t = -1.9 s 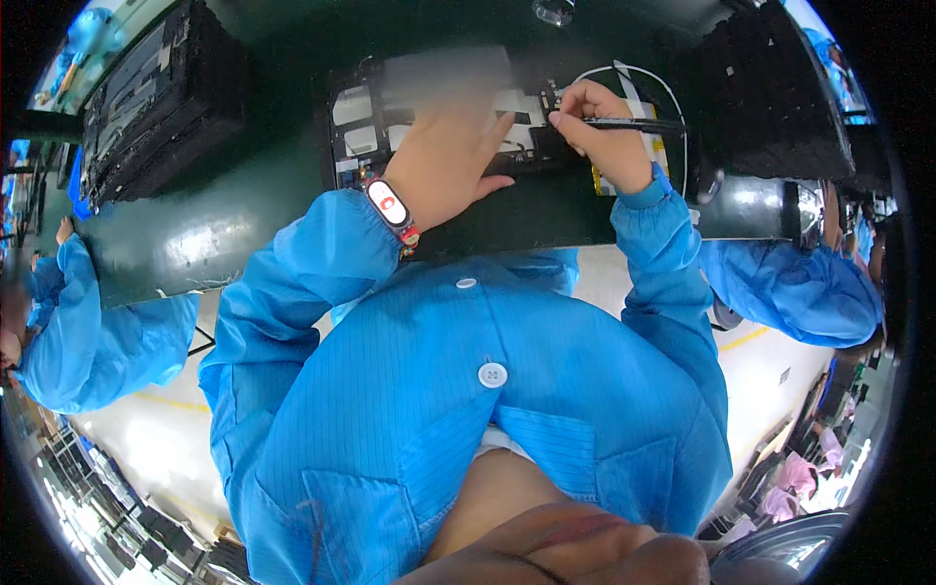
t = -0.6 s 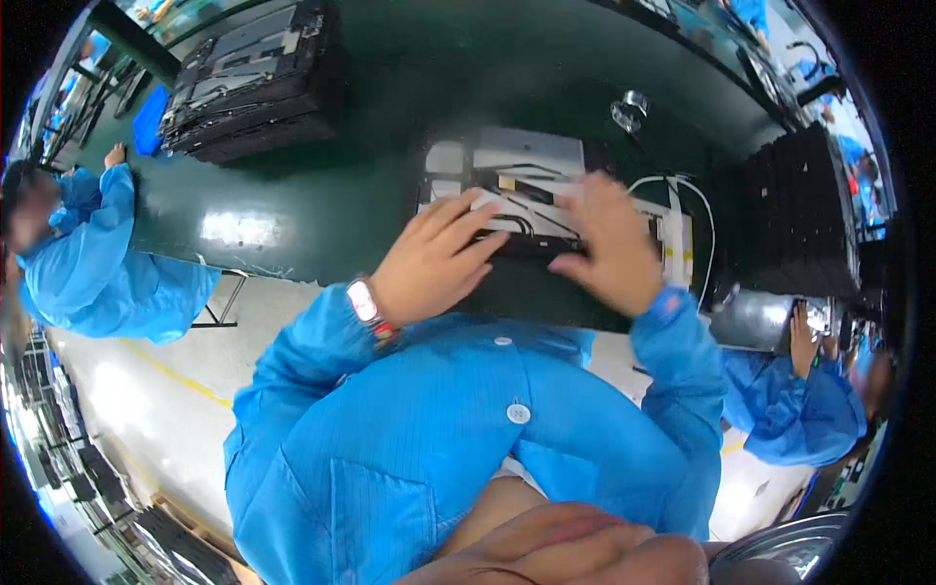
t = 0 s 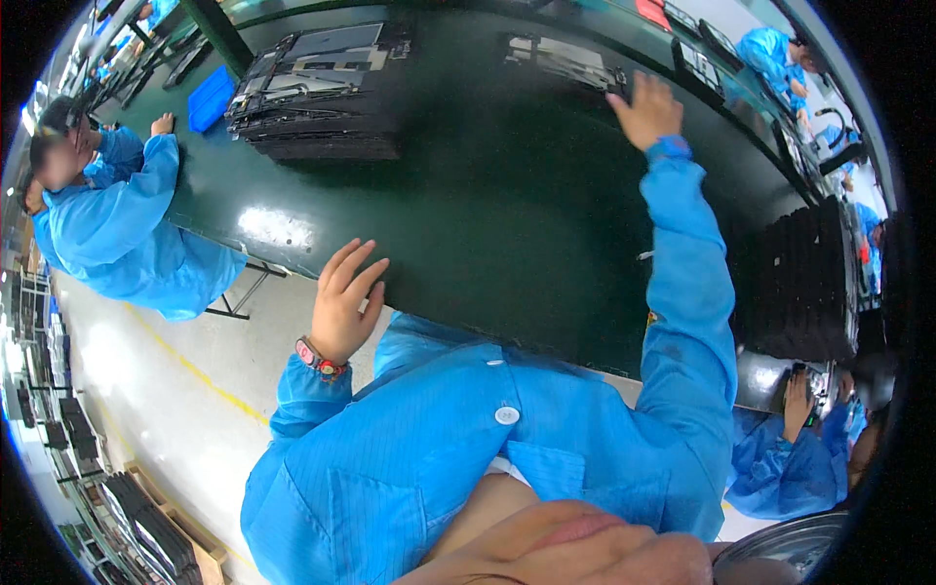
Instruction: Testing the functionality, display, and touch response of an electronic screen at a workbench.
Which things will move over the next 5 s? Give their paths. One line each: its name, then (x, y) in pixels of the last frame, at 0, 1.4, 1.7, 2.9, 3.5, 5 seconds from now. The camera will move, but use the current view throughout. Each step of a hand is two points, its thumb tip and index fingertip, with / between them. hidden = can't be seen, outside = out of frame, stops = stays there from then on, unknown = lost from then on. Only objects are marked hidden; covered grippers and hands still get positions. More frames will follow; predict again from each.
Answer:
tablet screen panel: (565, 67) hidden (473, 71) hidden hidden hidden
tablet screen panel: (314, 70) (474, 103) (530, 191) (543, 250) (554, 267) (526, 260)
left hand: (375, 286)/(384, 264) (349, 140)/(373, 120) (414, 195)/(431, 181) (483, 280)/(514, 276) (479, 288)/(511, 282) (488, 193)/(489, 188)
right hand: (611, 95)/(641, 71) (632, 112)/(600, 100) (656, 241)/(641, 224) (620, 272)/(627, 207) (653, 311)/(638, 267) (653, 287)/(647, 273)

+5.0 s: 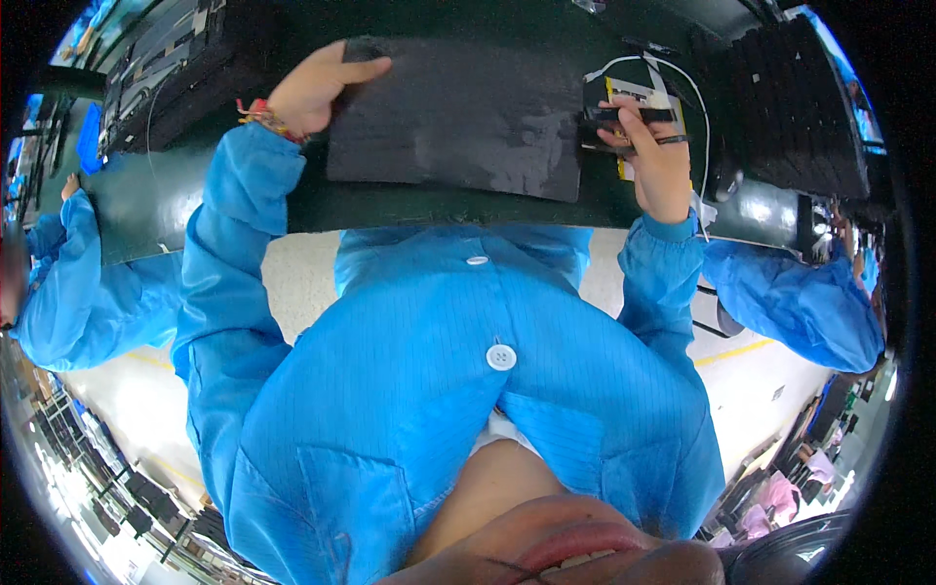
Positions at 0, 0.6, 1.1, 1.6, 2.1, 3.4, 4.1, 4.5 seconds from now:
tablet screen panel: (456, 117) (452, 121) (458, 121) (459, 119) (459, 119) (490, 104) (484, 112) (484, 112)
left hand: (383, 61)/(388, 57) (516, 200)/(551, 144) (637, 154)/(639, 131) (591, 122)/(590, 115) (587, 121)/(585, 112) (544, 65)/(530, 24) (624, 114)/(629, 90) (579, 112)/(584, 97)
right hand: (625, 112)/(612, 98) (604, 90)/(592, 69) (657, 132)/(649, 118) (634, 110)/(626, 97) (631, 110)/(621, 98) (593, 91)/(597, 74) (628, 93)/(620, 66) (635, 103)/(629, 89)

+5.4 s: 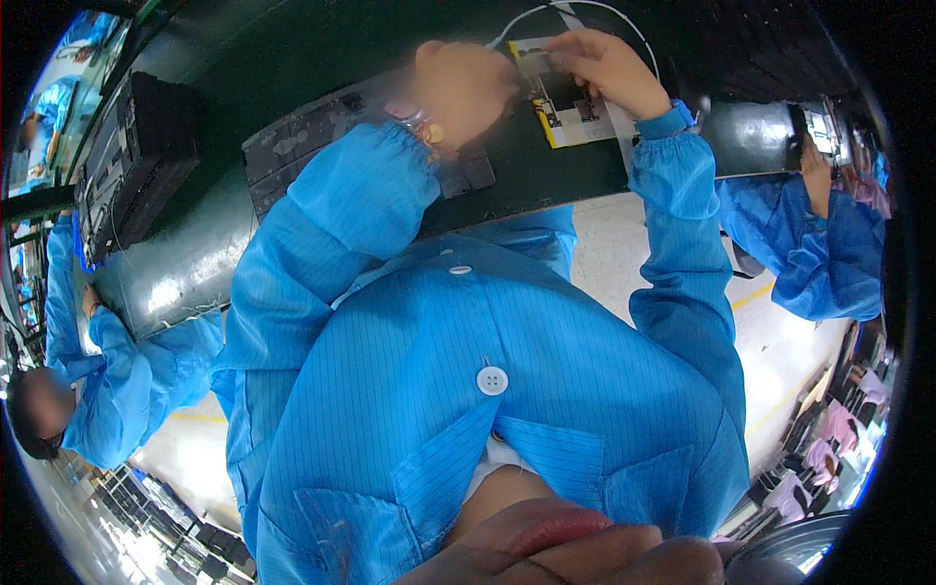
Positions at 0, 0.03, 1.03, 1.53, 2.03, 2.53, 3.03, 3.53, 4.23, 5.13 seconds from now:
tablet screen panel: (358, 140) (358, 140) (358, 140) (358, 140) (358, 140) (370, 145) (363, 139) (355, 103) (361, 116) (349, 101)
left hand: (505, 88)/(507, 75) (505, 89)/(507, 75) (522, 88)/(515, 73) (522, 87)/(517, 72) (479, 92)/(483, 48) (332, 237)/(278, 186) (260, 207)/(250, 170) (255, 84)/(300, 85) (247, 90)/(303, 74) (246, 95)/(306, 74)
right hand: (553, 58)/(546, 47) (553, 58)/(546, 47) (557, 60)/(546, 49) (539, 77)/(540, 56) (546, 66)/(547, 52) (574, 36)/(571, 36) (556, 34)/(552, 21) (382, 167)/(410, 121) (351, 192)/(361, 181) (346, 156)/(341, 142)

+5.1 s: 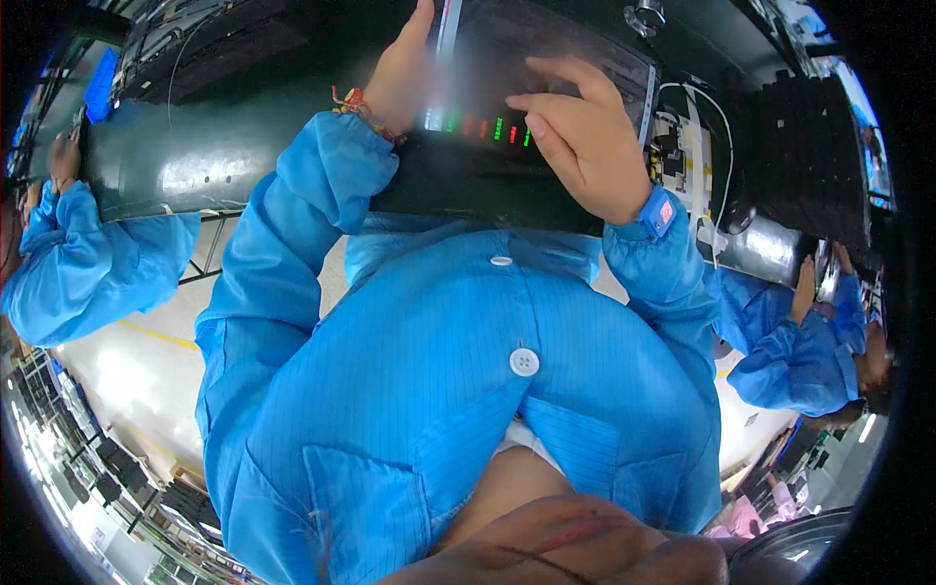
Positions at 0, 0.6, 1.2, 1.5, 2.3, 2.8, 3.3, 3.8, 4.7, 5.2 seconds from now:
tablet screen panel: (538, 76) (524, 78) (549, 75) (554, 81) (551, 84) (535, 83) (549, 78) (557, 80) (544, 79) (545, 78)
clear protective film: hidden hidden hidden hidden hidden hidden (543, 78) (591, 89) (675, 160) (552, 143)
left hand: (424, 5)/(476, 23) (419, 5)/(471, 30) (453, 50)/(466, 27) (457, 43)/(457, 21) outside/(444, 12) outside/(441, 16) (435, 33)/(457, 21) (457, 34)/(470, 22) (412, 2)/(448, 20) (411, 1)/(454, 16)
right hand: (531, 124)/(528, 108) outside (534, 142)/(518, 86) (656, 134)/(656, 87) outside (640, 114)/(645, 77) (616, 182)/(625, 154) (535, 88)/(531, 79) (738, 159)/(748, 166) (561, 191)/(559, 169)

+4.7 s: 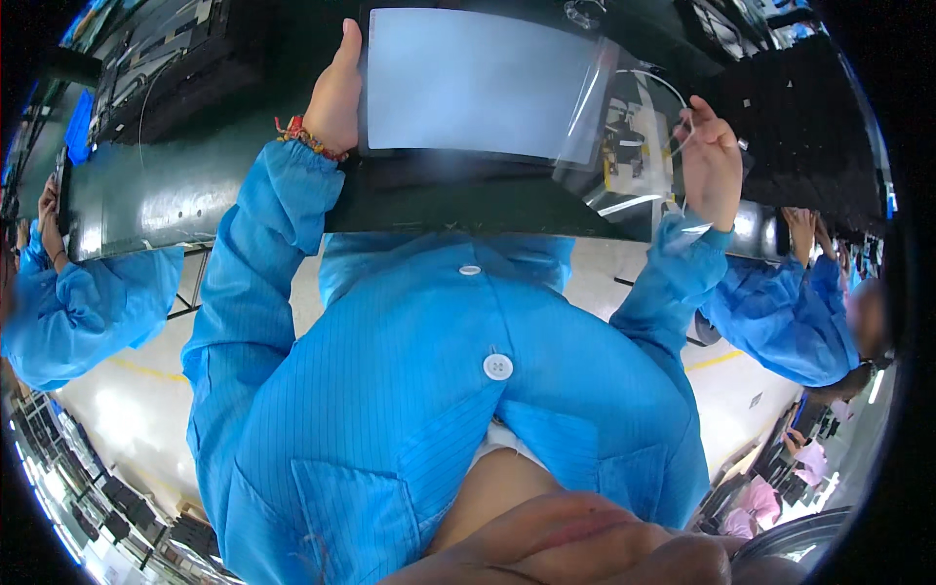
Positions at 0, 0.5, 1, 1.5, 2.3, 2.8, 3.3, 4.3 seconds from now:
clear protective film: (629, 146) (489, 145) (481, 87) (480, 88) hidden hidden hidden hidden
left hand: (349, 28)/(389, 41) (347, 27)/(393, 36) (348, 28)/(395, 29) (348, 30)/(391, 32) (343, 31)/(390, 35) (352, 16)/(422, 21) (354, 16)/(421, 22) (347, 33)/(384, 35)
right hand: (694, 135)/(706, 140) (505, 191)/(498, 170) (541, 118)/(531, 95) (547, 137)/(557, 132) (506, 169)/(520, 171) (438, 183)/(447, 177) (472, 177)/(483, 174) (587, 114)/(584, 103)

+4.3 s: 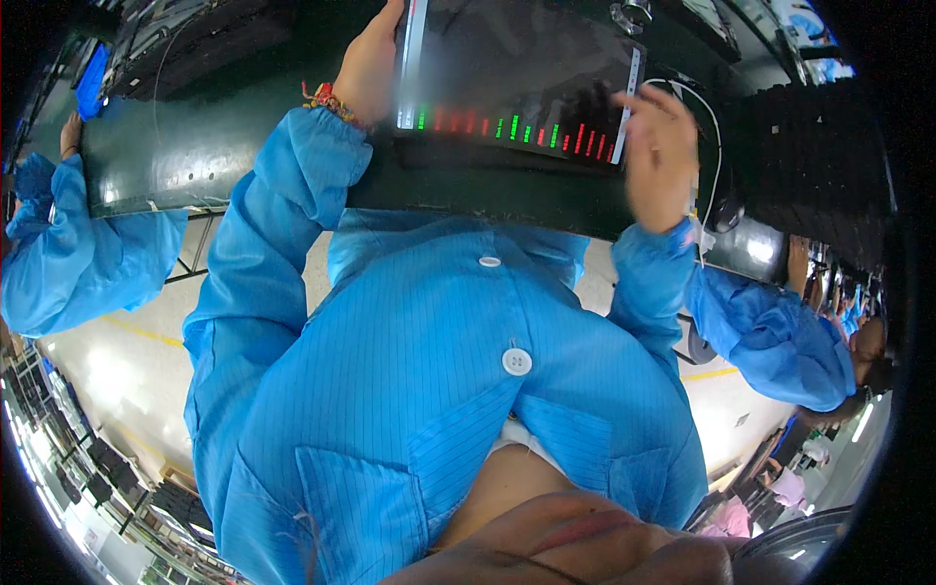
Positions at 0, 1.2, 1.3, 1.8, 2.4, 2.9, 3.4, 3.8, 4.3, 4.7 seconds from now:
tablet screen panel: (519, 73) (509, 73) (508, 71) (518, 69) (504, 73) (508, 77) (505, 75) (501, 77) (492, 74) (481, 73)
left hand: (394, 3)/(432, 11) (386, 3)/(428, 10) outside/(426, 7) outside/(451, 12) (376, 3)/(419, 8) (383, 4)/(421, 12) (379, 3)/(420, 11) (375, 3)/(423, 11) (364, 3)/(403, 4) (358, 3)/(396, 3)
right hand: (632, 124)/(630, 112) (640, 108)/(634, 95) (639, 108)/(634, 95) (644, 106)/(641, 96) (648, 107)/(651, 77) (725, 196)/(741, 189) (698, 144)/(706, 125) (619, 117)/(621, 94) (633, 92)/(651, 64) (623, 99)/(616, 97)

